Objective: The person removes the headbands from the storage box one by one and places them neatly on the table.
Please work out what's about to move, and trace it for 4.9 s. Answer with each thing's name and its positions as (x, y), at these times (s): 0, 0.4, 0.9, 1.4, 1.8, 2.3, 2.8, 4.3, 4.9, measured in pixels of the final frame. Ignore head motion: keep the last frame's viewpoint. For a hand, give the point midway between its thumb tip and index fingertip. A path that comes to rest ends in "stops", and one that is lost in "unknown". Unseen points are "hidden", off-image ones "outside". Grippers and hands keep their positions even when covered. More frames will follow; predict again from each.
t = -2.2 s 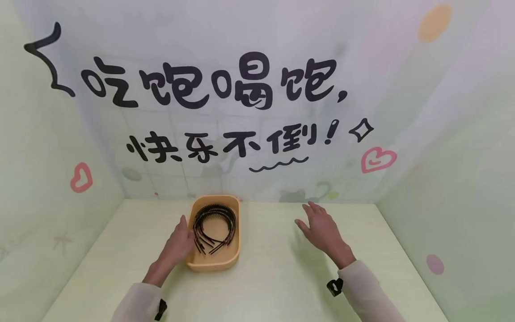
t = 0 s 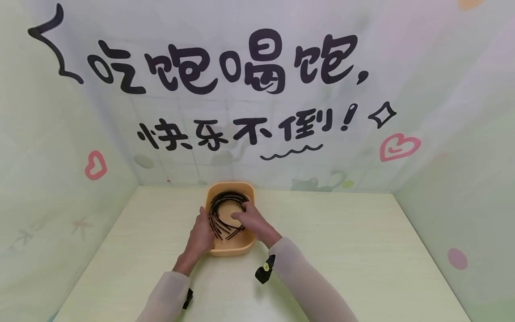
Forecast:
black toothed headband: (230, 210) (230, 209) (230, 208) (230, 201) (240, 198) (253, 201) (266, 199) (278, 209) (277, 209)
right hand: (230, 207) (237, 201) (237, 205) (242, 205) (250, 201) (264, 201) (277, 201) (287, 209) (289, 210)

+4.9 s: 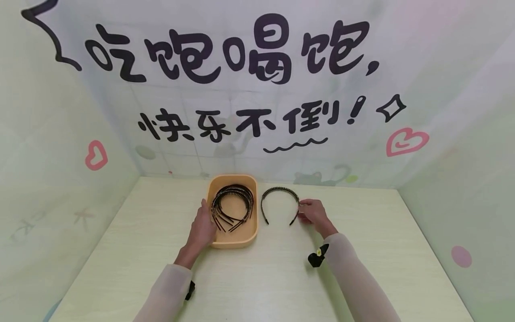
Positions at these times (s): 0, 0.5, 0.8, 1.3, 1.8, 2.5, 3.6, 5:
black toothed headband: hidden hidden hidden (233, 205) (233, 205) (231, 203) (243, 201) (305, 199)
right hand: (291, 204) (291, 200) (276, 195) (249, 196) (234, 199) (234, 197) (254, 191) (312, 194)

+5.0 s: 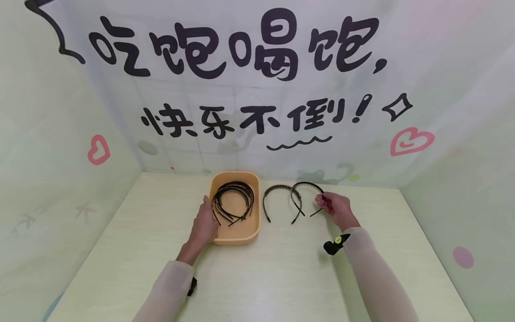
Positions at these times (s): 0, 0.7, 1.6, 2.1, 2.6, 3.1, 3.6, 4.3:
black toothed headband: (308, 198) (320, 202) stops
right hand: (315, 193) (327, 196) (328, 195) (329, 194) (319, 188) (291, 188) (270, 189) (246, 193)

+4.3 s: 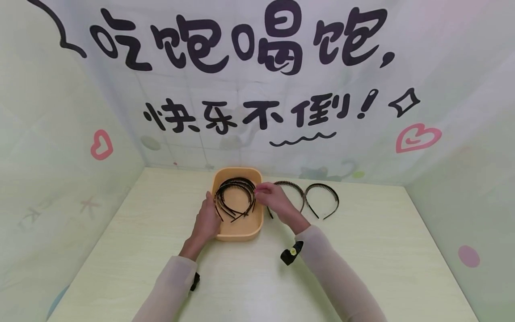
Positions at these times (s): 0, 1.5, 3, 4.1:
black toothed headband: (236, 199) (232, 197) (234, 185) (233, 181)
right hand: (248, 190) (238, 191) (242, 190) (243, 181)

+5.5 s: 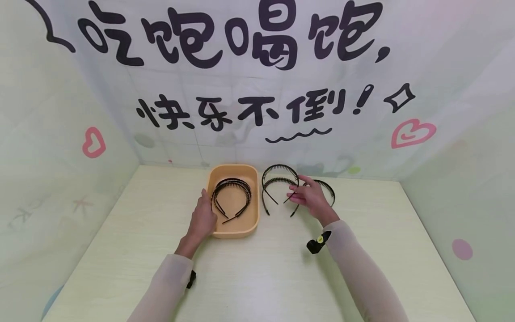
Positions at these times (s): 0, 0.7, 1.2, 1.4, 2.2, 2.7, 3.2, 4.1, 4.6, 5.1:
black toothed headband: (280, 182) (295, 185) (307, 186) (310, 186) (328, 190) (338, 193) (347, 194) (354, 197) stops
right hand: (288, 181) (302, 184) (314, 187) (317, 187) (336, 191) (346, 195) (355, 198) (362, 200) stops

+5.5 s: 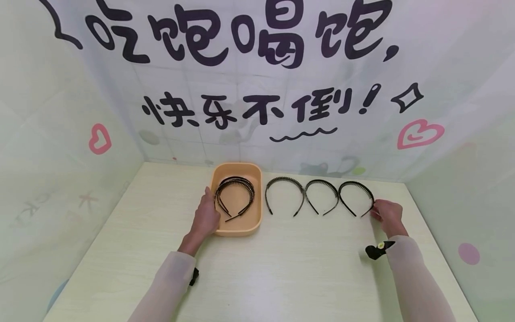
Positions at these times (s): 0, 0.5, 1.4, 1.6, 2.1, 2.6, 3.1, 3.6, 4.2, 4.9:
right hand: (367, 202) (371, 199) (328, 186) (316, 185) (285, 186) (261, 188) (248, 191) (241, 191) (237, 191) (234, 193)

